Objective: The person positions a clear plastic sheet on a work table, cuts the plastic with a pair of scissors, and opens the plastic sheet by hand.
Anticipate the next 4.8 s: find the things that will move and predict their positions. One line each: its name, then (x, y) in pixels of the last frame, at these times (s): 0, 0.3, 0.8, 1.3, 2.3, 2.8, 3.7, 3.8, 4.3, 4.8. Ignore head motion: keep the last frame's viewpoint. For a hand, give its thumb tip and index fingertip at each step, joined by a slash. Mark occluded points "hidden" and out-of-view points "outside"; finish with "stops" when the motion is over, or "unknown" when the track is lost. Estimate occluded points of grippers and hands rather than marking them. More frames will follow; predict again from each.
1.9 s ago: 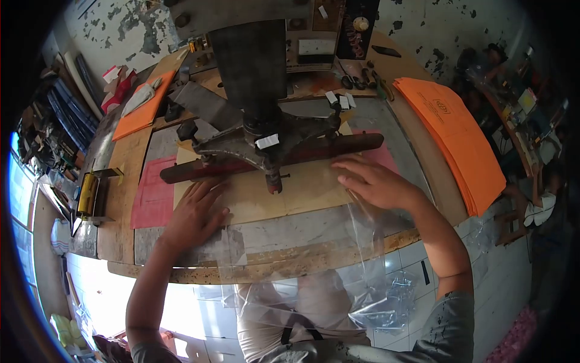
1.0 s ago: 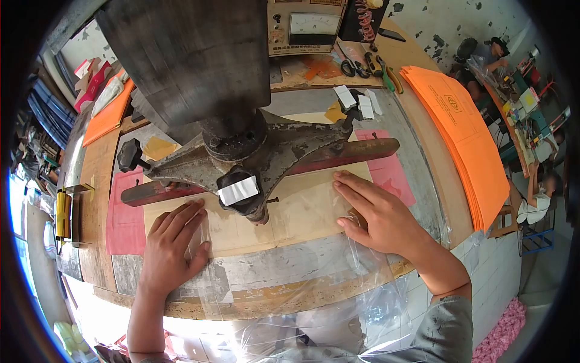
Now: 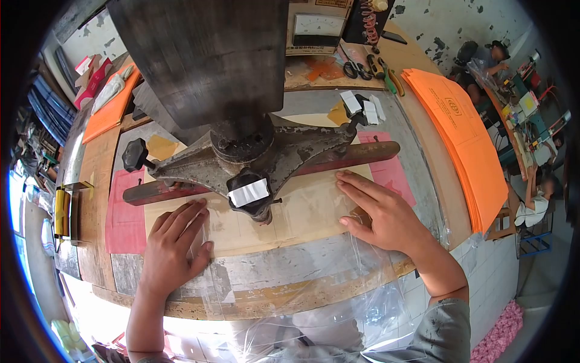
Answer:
clear plastic sheet: (291, 279) (291, 278) (290, 278) (293, 276) (293, 276) (293, 276) (291, 281) (289, 290) (282, 316) (282, 316)
left hand: (205, 245)/(201, 215) (206, 245)/(202, 215) (205, 247)/(199, 223) (175, 300)/(166, 282) (190, 309)/(165, 307) (188, 318)/(163, 310) (197, 261)/(191, 242) (180, 264)/(176, 256) (131, 284)/(138, 274) (138, 279)/(142, 273)
right hand: (345, 221)/(345, 185) (346, 220)/(346, 186) (348, 221)/(347, 188) (417, 243)/(421, 223) (412, 281)/(424, 258) (414, 282)/(424, 258) (366, 197)/(367, 190) (388, 201)/(387, 197) (455, 241)/(432, 213) (453, 237)/(430, 212)

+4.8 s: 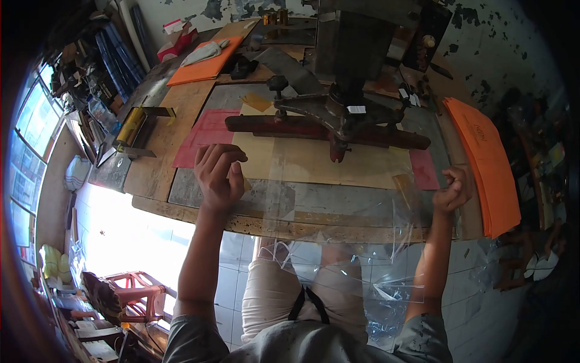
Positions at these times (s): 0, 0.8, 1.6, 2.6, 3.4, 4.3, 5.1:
clear plastic sheet: (339, 220) (339, 220) (340, 220) (335, 226) (322, 257) (313, 260) outside
left hand: (239, 158)/(240, 159) (275, 172)/(278, 153) (288, 184)/(285, 154) (281, 184)/(270, 151) (251, 199)/(239, 175) (246, 200)/(233, 174) (180, 297)/(137, 245)
right hand: (460, 179)/(446, 172) (421, 156)/(416, 154) (400, 165)/(395, 158) (411, 172)/(411, 173) (407, 212)/(412, 191) (415, 207)/(415, 192) (501, 265)/(506, 239)

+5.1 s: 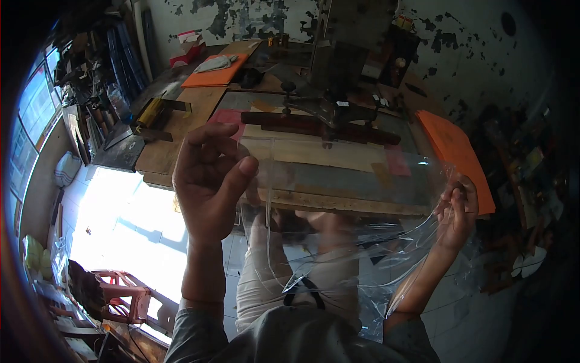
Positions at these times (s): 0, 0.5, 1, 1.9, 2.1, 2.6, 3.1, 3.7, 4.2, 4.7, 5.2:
clear plastic sheet: (339, 227) (339, 232) (338, 230) (321, 203) (321, 202) (324, 199) stops
left hand: (248, 162)/(228, 126) (243, 175)/(223, 137) (241, 172)/(217, 136) (277, 143)/(279, 139) (280, 140)/(283, 134) stops
right hand: (459, 189)/(457, 171) (464, 195)/(462, 176) (460, 194)/(459, 176) (371, 155)/(366, 150) (373, 152)/(368, 146) stops

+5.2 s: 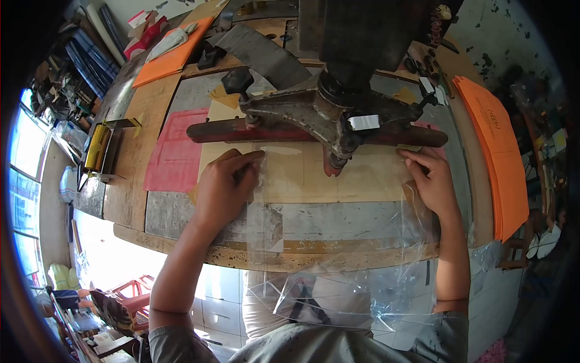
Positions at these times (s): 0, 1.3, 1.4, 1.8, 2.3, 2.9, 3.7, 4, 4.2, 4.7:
clear plastic sheet: (330, 239) (327, 240) (327, 240) (328, 238) (331, 231) (337, 225) stops
left hand: (253, 167)/(258, 157) (255, 168)/(260, 155) (255, 168)/(260, 155) (255, 168)/(260, 156) (254, 177)/(257, 163) (231, 257)/(206, 250) (236, 249)/(205, 250) stops
right hand: (410, 161)/(402, 150) (410, 164)/(403, 151) (410, 164)/(404, 152) (411, 164)/(404, 152) (417, 173)/(410, 163) (439, 263)/(444, 236) (435, 265)/(443, 237) stops

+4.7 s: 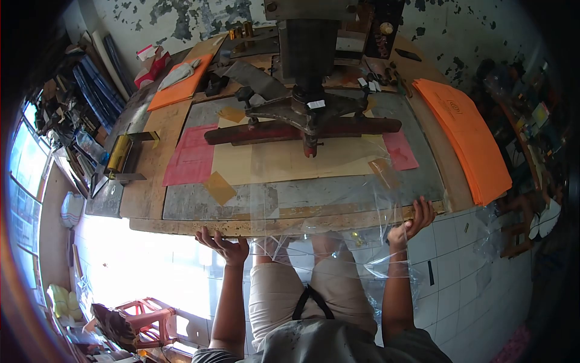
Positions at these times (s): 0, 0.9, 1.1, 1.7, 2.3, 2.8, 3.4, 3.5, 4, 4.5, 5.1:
clear plastic sheet: (322, 205) (322, 205) (322, 205) (320, 209) (320, 210) (315, 213) (339, 220) (339, 218) stops
left hand: (242, 233)/(214, 229) (228, 245)/(210, 230) (213, 214)/(210, 197) (269, 171)/(269, 151) (257, 159)/(253, 150) (258, 161)/(250, 150) (265, 175)/(262, 172) (261, 168)/(261, 167) (250, 158)/(255, 162) (245, 154)/(255, 163) (251, 158)/(254, 164)
right hand: (410, 223)/(415, 201) (420, 219)/(422, 199) (426, 174)/(418, 165) (370, 149)/(363, 142) (375, 146)/(378, 144) (382, 165)/(383, 159) (388, 158)/(381, 138) (387, 159)/(378, 143) (384, 149)/(383, 149) stops

